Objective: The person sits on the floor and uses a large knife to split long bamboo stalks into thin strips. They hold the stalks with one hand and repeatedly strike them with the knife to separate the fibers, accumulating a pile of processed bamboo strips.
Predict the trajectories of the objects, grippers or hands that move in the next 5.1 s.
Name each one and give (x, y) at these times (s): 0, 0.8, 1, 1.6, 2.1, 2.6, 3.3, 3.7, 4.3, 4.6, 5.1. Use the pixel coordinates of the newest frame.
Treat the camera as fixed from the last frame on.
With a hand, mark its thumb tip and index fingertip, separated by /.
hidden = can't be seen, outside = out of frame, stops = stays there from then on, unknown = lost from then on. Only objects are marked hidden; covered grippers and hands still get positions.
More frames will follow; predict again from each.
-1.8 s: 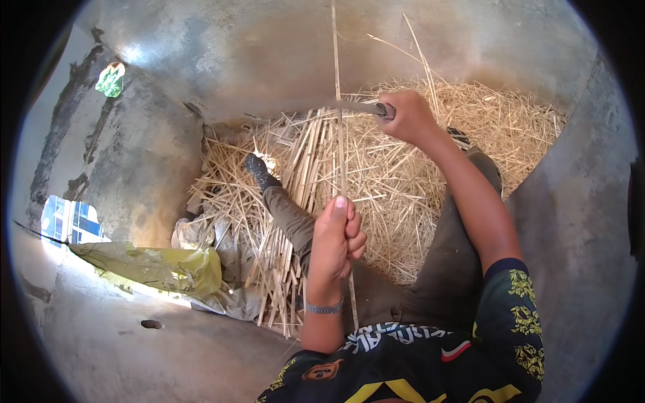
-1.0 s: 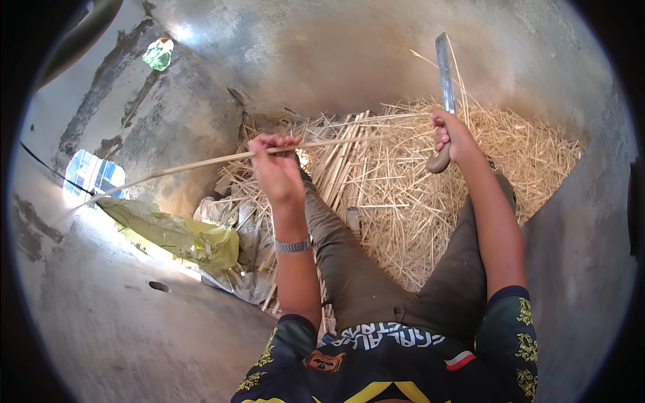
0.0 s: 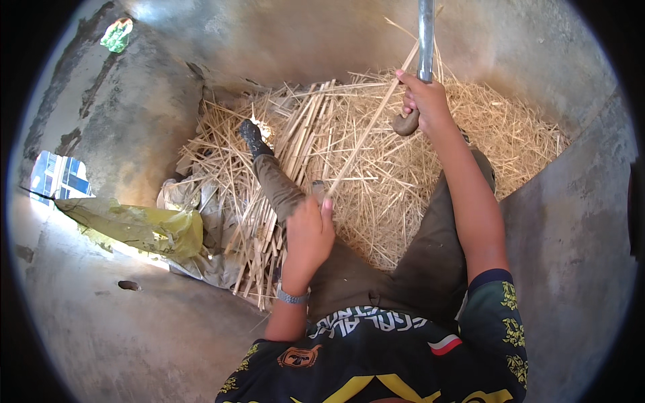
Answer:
large machete knife: (425, 55) (367, 95) (312, 151) (304, 145) (429, 72) (464, 84) (494, 67) (515, 81) (485, 87) (467, 83) (484, 64)
thin bamboo strip: (353, 156) (324, 163) (325, 148) (314, 155) (340, 175) (395, 186) (429, 158) (422, 152) (425, 172) (411, 178) (421, 186)
left hand: (328, 203)/(319, 196) (321, 177)/(330, 188) (321, 172)/(331, 186) (308, 168)/(316, 183) (321, 196)/(321, 215) (370, 212)/(365, 230) (385, 196)/(378, 215) (396, 169)/(387, 185) (401, 188)/(389, 207) (372, 209)/(360, 229) (386, 219)/(374, 239)
right hand: (398, 74)/(405, 81) (383, 109)/(396, 114) (366, 134)/(370, 132) (358, 129)/(362, 126) (438, 86)/(444, 84) (479, 110)/(484, 112) (507, 102)/(514, 104) (521, 116)/(524, 119) (508, 115)/(510, 115) (501, 107)/(504, 107) (497, 98)/(499, 105)

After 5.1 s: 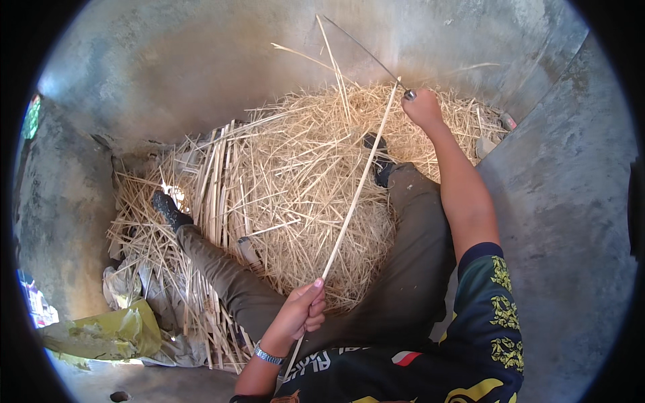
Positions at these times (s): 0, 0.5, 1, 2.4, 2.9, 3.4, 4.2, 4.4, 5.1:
large machete knife: (383, 66) (430, 85) (365, 47) (258, 137) (277, 88) (371, 71) (340, 78) (341, 77) (341, 102)
thin bamboo strip: (343, 232) (333, 210) (308, 201) (240, 217) (242, 211) (206, 220) (267, 224) (229, 238) hidden
left hand: (318, 279)/(314, 302) (304, 294)/(303, 319) (302, 246)/(309, 257) (252, 283)/(256, 290) (254, 285)/(254, 292) (233, 308)/(238, 310) (253, 323)/(258, 324) (227, 330)/(237, 330) (229, 305)/(217, 304)
right hand: (404, 99)/(407, 106) (434, 111)/(439, 113) (381, 90)/(386, 97) (306, 121)/(310, 121) (314, 106)/(321, 107) (352, 92)/(351, 99) (333, 101)/(335, 109) (325, 98)/(327, 103) (325, 99)/(341, 104)

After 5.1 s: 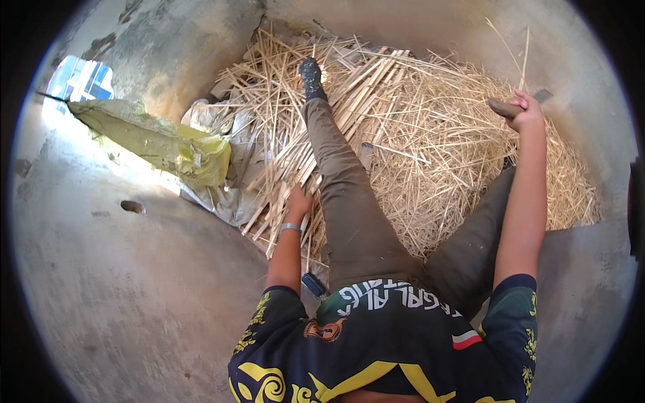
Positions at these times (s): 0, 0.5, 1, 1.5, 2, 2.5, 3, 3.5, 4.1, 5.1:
large machete knife: (526, 103) (566, 136) (571, 143) (535, 112) (569, 154) (557, 156) (521, 125) (498, 121) (498, 128) (486, 105)
wide bamboo slat: hidden hidden hidden hidden hidden (319, 138) (245, 135) (205, 197) (346, 142) (394, 75)
left hand: (309, 191)/(299, 183) (307, 188)/(298, 181) (312, 200)/(311, 199) (310, 219)/(312, 218) (315, 190)/(317, 195) (283, 181)/(289, 185) (146, 160)/(156, 151) (68, 363)/(61, 335) unknown
right hand: (515, 91)/(526, 104) (554, 123)/(562, 140) (557, 134)/(566, 149) (518, 109)/(530, 124) (563, 152)/(571, 171) (550, 154)/(558, 168) (501, 121)/(513, 135) (475, 111)/(483, 120) (496, 115)/(497, 123) (469, 113)/(471, 120)

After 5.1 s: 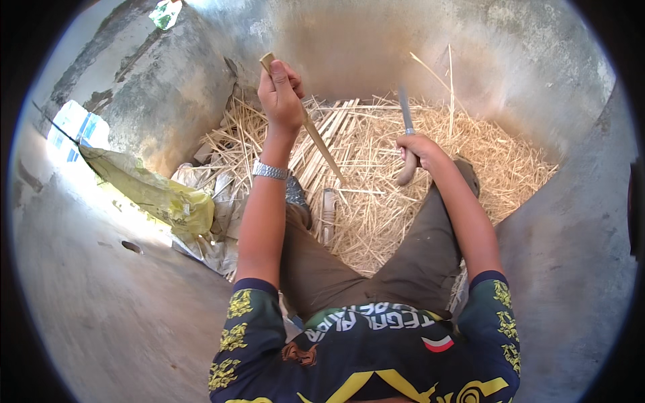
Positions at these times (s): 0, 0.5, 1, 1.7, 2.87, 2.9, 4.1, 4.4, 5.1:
large machete knife: (409, 129) (334, 181) (323, 188) (314, 183) (314, 185) (314, 185) (318, 175) (316, 185) (372, 156)
wide bamboo slat: (308, 125) (269, 137) (267, 138) (260, 146) (265, 146) (265, 146) (244, 147) (262, 149) (269, 140)
left hand: (274, 64)/(290, 76) (210, 86)/(229, 97) (223, 85)/(242, 93) (213, 106)/(234, 111) (227, 110)/(235, 108) (227, 110)/(235, 108) (190, 120)/(201, 109) (209, 116)/(204, 105) (210, 95)/(199, 90)
right hand: (396, 140)/(399, 145) (334, 210)/(343, 221) (328, 221)/(333, 229) (328, 225)/(335, 232) (329, 228)/(336, 236) (329, 228)/(336, 236) (333, 230)/(338, 235) (329, 229)/(339, 235) (350, 222)/(351, 225)

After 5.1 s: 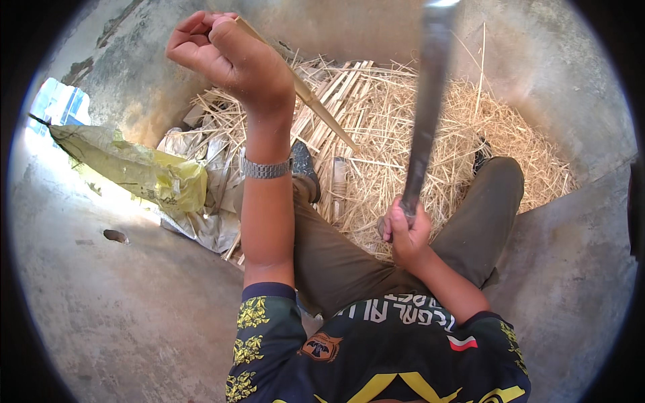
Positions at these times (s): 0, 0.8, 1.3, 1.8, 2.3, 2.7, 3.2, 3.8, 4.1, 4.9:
large machete knife: (423, 131) (358, 149) (475, 133) (448, 120) (380, 169) (374, 161) (412, 126) (373, 151) (393, 123) (481, 108)
wide bamboo slat: (306, 96) (317, 101) (317, 100) (300, 105) (290, 109) (302, 106) (298, 95) (299, 108) (292, 106) (287, 121)
left hand: (219, 25)/(201, 19) (234, 12)/(216, 11) (247, 7)/(221, 9) (236, 11)/(206, 20) (226, 16)/(211, 19) (246, 17)/(255, 3) (228, 18)/(215, 5) (229, 17)/(214, 7) (226, 23)/(210, 13) (220, 22)/(203, 19)
right hand: (393, 208)/(390, 211) (371, 202)/(384, 216) (404, 202)/(400, 208) (429, 177)/(416, 202) (387, 196)/(390, 214) (386, 196)/(383, 205) (397, 196)/(393, 202) (389, 202)/(388, 213) (412, 189)/(411, 206) (448, 185)/(434, 202)

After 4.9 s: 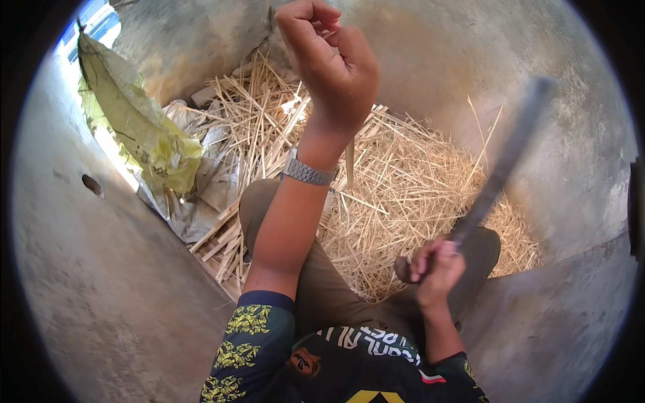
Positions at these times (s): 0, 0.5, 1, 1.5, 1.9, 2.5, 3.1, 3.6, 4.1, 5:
large machete knife: (491, 186) (477, 195) (442, 198) (397, 215) (438, 204) (359, 210) (363, 205) (444, 209) (369, 211) (500, 240)
wide bamboo slat: (351, 146) (363, 140) (364, 144) (371, 150) (368, 141) (361, 134) (374, 152) (346, 128) (330, 118) (366, 130)
left hand: (331, 26)/(326, 15) (344, 24)/(345, 16) (349, 25)/(355, 19) (355, 31)/(357, 14) (355, 20)/(367, 15) (341, 50)/(377, 51) (364, 55)/(382, 65) (315, 44)/(320, 10) (287, 32)/(309, 7) (363, 60)/outside
right hand: (448, 241)/(430, 252) (441, 236)/(421, 254) (423, 253)/(411, 267) (394, 237)/(388, 254) (389, 259)/(384, 266) (348, 267)/(359, 278) (357, 265)/(363, 278) (374, 261)/(381, 276) (359, 263)/(370, 275) (425, 252)/(425, 272)

